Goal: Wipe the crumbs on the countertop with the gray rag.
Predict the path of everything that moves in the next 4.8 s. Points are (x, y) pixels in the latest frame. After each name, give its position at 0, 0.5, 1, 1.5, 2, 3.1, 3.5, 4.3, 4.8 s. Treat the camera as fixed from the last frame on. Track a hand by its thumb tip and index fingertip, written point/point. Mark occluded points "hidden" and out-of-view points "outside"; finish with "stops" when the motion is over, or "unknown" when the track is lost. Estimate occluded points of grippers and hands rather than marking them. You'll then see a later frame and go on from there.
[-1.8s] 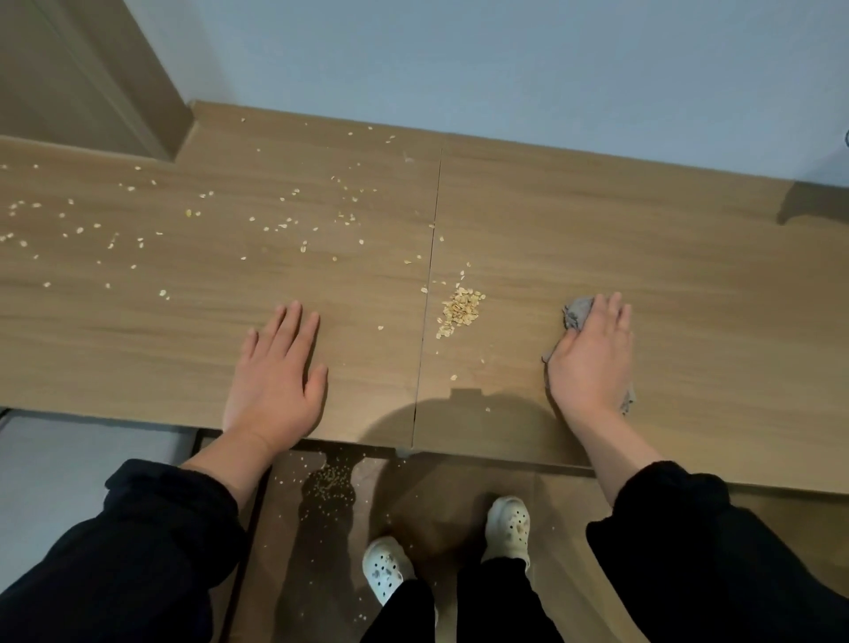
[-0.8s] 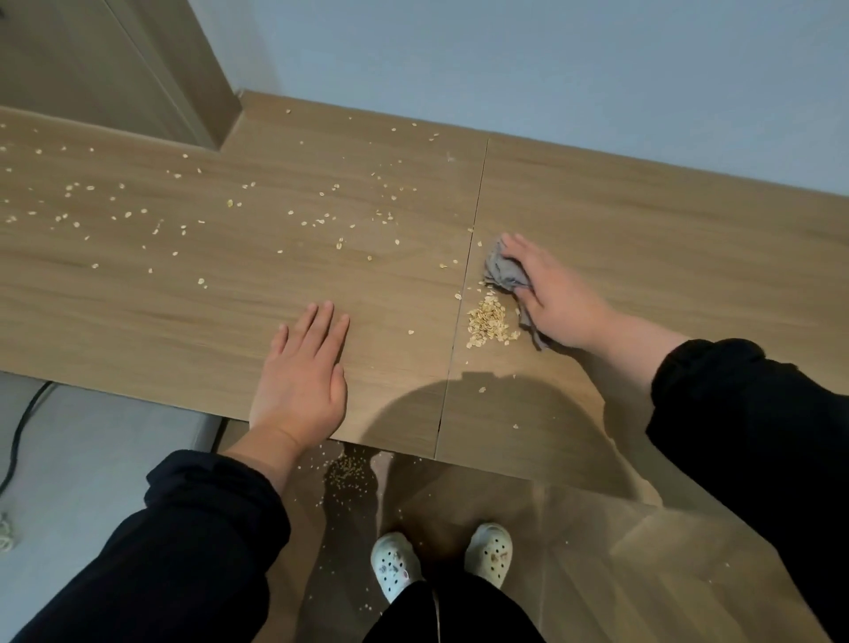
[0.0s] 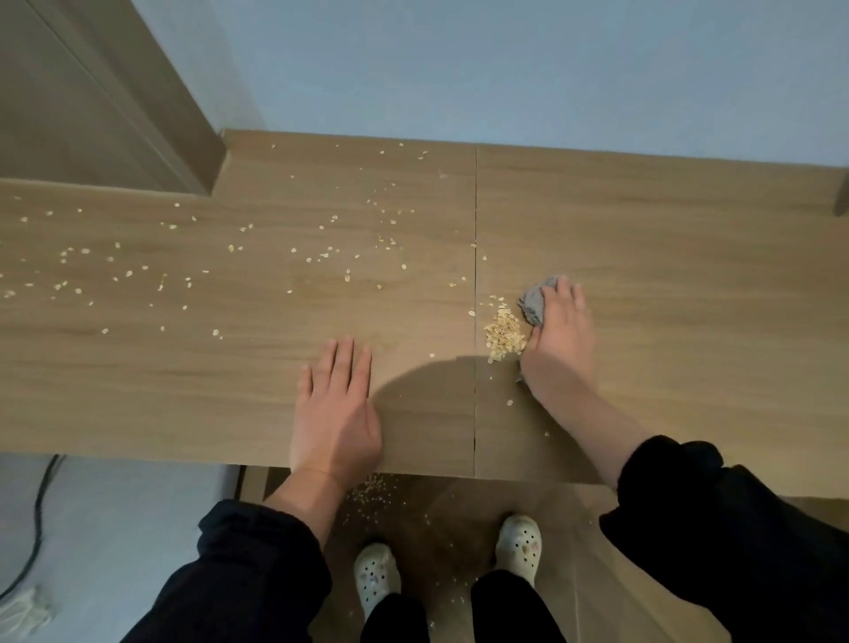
gray rag: (536, 305) (416, 342) (612, 375) (493, 373) (501, 356) (432, 261) (517, 176) (444, 154) (366, 220)
pile of oat crumbs: (504, 333) (407, 378) stops
left hand: (369, 389)/(360, 335) (326, 384)/(344, 337) (325, 390)/(345, 343) (319, 389)/(340, 339) (319, 371)/(315, 317) (318, 362)/(308, 309) (319, 363)/(310, 312) (317, 363)/(303, 320) (315, 365)/(306, 324)
right hand: (549, 326)/(549, 278) (431, 364)/(414, 313) (608, 405)/(616, 360) (498, 402)/(505, 348) (505, 379)/(517, 335) (451, 279)/(437, 241) (524, 204)/(527, 165) (456, 181)/(453, 147) (390, 228)/(353, 205)

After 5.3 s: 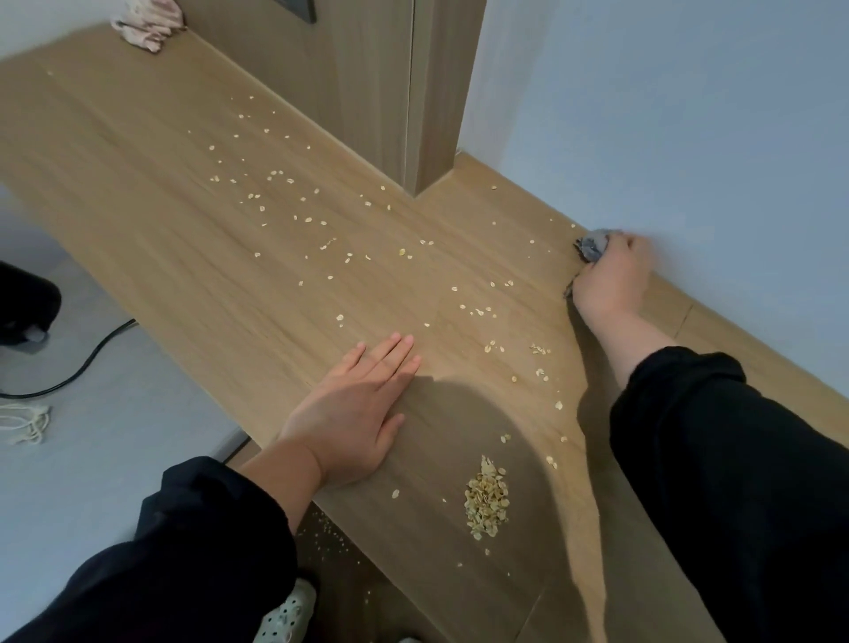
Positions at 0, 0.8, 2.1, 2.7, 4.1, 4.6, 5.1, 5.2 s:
gray rag: (593, 247) (546, 258) (493, 201) (604, 280) (589, 410) (548, 420) (592, 530) (571, 524)
left hand: (407, 408)/(418, 348) (402, 403)/(414, 340) (400, 397)/(410, 341) (400, 399)/(413, 341) (399, 392)/(414, 336) (401, 393)/(417, 337) (394, 395)/(421, 341) (371, 389)/(402, 331)
right hand: (601, 271)/(608, 237) (565, 269)/(535, 231) (514, 209)/(478, 191) (620, 293)/(587, 260) (579, 448)/(568, 394) (541, 446)/(551, 388) (565, 553)/(609, 505) (531, 541)/(590, 504)

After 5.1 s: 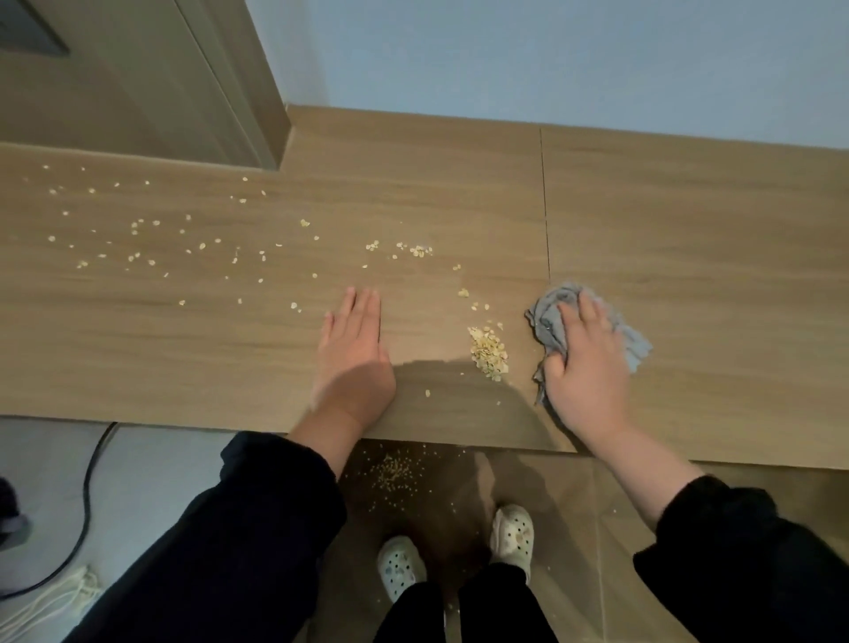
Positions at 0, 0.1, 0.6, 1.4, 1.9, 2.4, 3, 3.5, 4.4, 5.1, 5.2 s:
gray rag: (564, 325) (549, 331) (435, 321) (498, 255) (386, 247) (402, 240) (404, 279) (372, 253) (473, 296) (527, 342) (483, 338)
pile of oat crumbs: (488, 353) (488, 353) (389, 342) stops
left hand: (378, 332)/(370, 281) (358, 340)/(351, 281) (265, 358)/(230, 307) (254, 352)/(227, 296) (256, 352)/(239, 302) (257, 355)/(244, 307) (250, 361)/(247, 306) (258, 359)/(248, 310) stops
right hand: (556, 350)/(565, 303) (532, 359)/(553, 310) (416, 346)/(435, 295) (490, 276)/(507, 233) (410, 267)/(373, 232) (423, 257)/(381, 227) (412, 303)/(396, 253) (390, 268)/(351, 234) (482, 322)/(472, 271) (511, 371)/(546, 327) (465, 365)/(500, 318)

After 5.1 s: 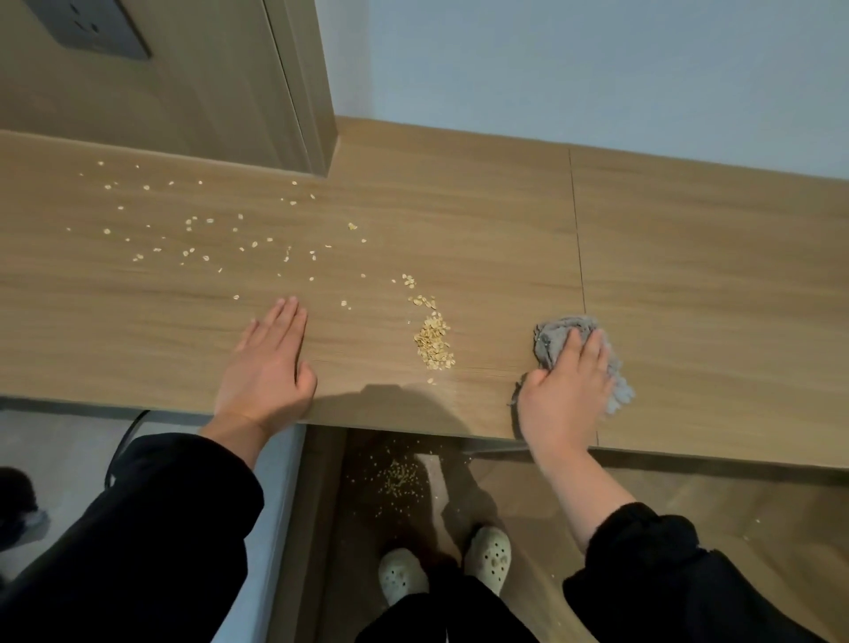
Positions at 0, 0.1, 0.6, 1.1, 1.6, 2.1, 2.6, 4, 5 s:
gray rag: (564, 345) (523, 340) (537, 364) (434, 316) (387, 274) (428, 285) (482, 326) (469, 233) (376, 232)
pile of oat crumbs: (434, 341) (434, 341) (434, 341) (390, 324) (361, 335) stops
left hand: (308, 355)/(300, 302) (309, 356)/(301, 301) (259, 359)/(254, 308) (246, 332)/(210, 286) (248, 333)/(213, 287) (248, 334)/(216, 287) (248, 332)/(217, 287) stops
right hand: (549, 371)/(581, 330) (506, 364)/(540, 321) (513, 381)/(560, 356) (421, 336)/(459, 298) (386, 300)/(385, 252) (417, 308)/(436, 263) (466, 348)/(500, 309) (461, 252)/(479, 213) (399, 240)/(363, 221)

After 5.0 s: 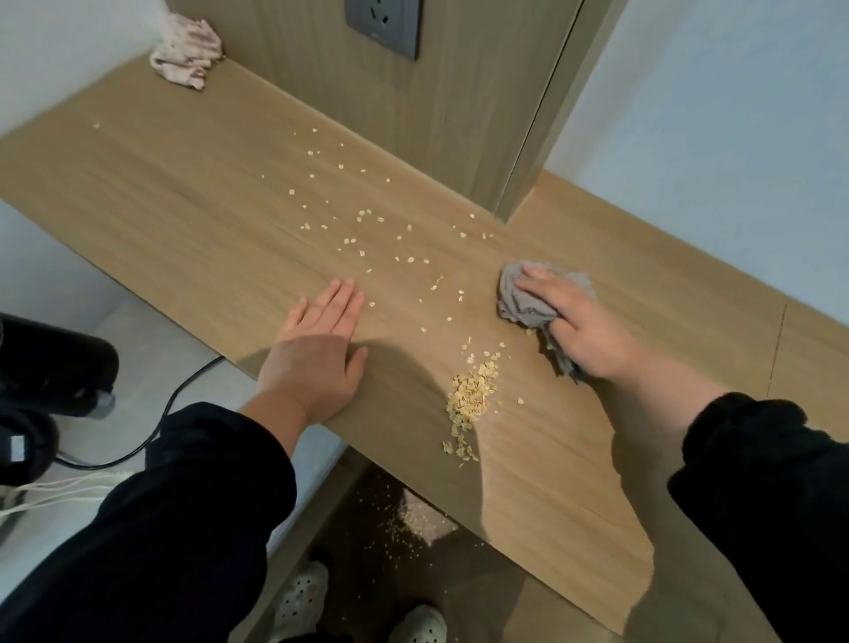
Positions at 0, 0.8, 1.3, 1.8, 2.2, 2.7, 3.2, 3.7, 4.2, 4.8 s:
gray rag: (533, 300) (461, 370) (421, 505) (505, 421) (419, 556) (559, 375) (572, 318) (563, 325) (561, 317) (431, 234)
pile of oat crumbs: (470, 396) (454, 430) (418, 563) (399, 519) stops
left hand: (366, 341)/(359, 285) (365, 338)/(359, 282) (362, 338)/(357, 284) (363, 336)/(358, 283) (362, 337)/(358, 284) (363, 337)/(358, 282) (365, 338)/(359, 280) (367, 337)/(360, 281) (264, 270)/(259, 220) (269, 263)/(254, 218)
right hand: (556, 320)/(522, 282) (486, 399)/(441, 354) (455, 525)/(403, 496) (527, 417)/(490, 390) (445, 532)/(393, 528) (543, 396)/(566, 348) (552, 333)/(583, 302) (551, 342)/(583, 313) (548, 340)/(583, 315) (421, 252)/(440, 215)

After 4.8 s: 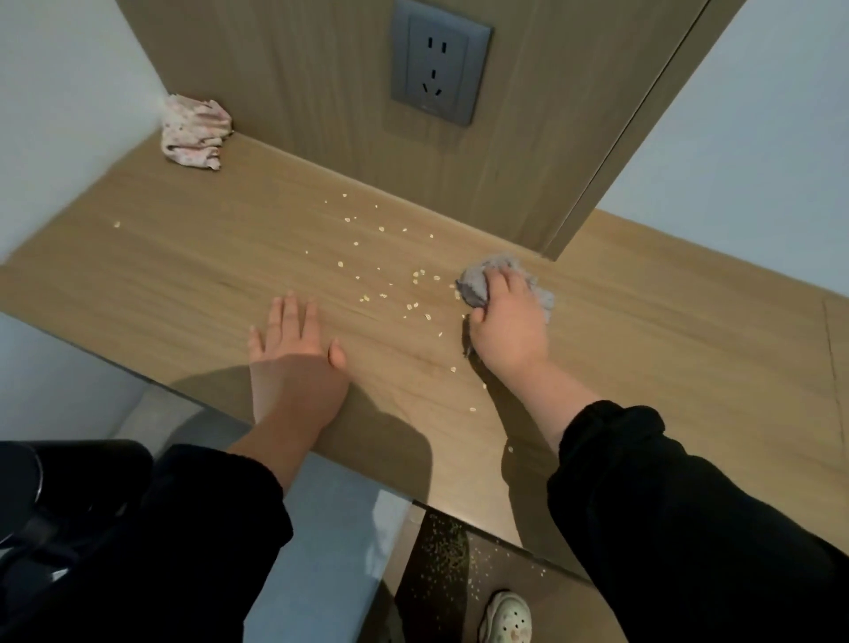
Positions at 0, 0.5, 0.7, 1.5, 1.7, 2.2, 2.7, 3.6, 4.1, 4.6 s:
gray rag: (488, 285) (501, 276) (446, 272) (482, 339) (540, 343) (526, 383) (608, 437) (478, 342) (455, 260) (402, 293)
left hand: (330, 342)/(305, 297) (332, 339)/(306, 298) (332, 340)/(306, 298) (330, 342)/(305, 299) (331, 339)/(304, 296) (330, 340)/(306, 299) (328, 339)/(305, 300) (329, 336)/(307, 295) (306, 329)/(270, 287) (305, 330)/(274, 295)
right hand: (482, 304)/(492, 263) (511, 296)/(502, 254) (460, 293)/(436, 254) (502, 361)/(467, 324) (547, 341)/(524, 302) (507, 409)/(540, 364) (584, 464)/(628, 426) (484, 369)/(487, 317) (466, 276)/(463, 238) (422, 308)/(383, 285)

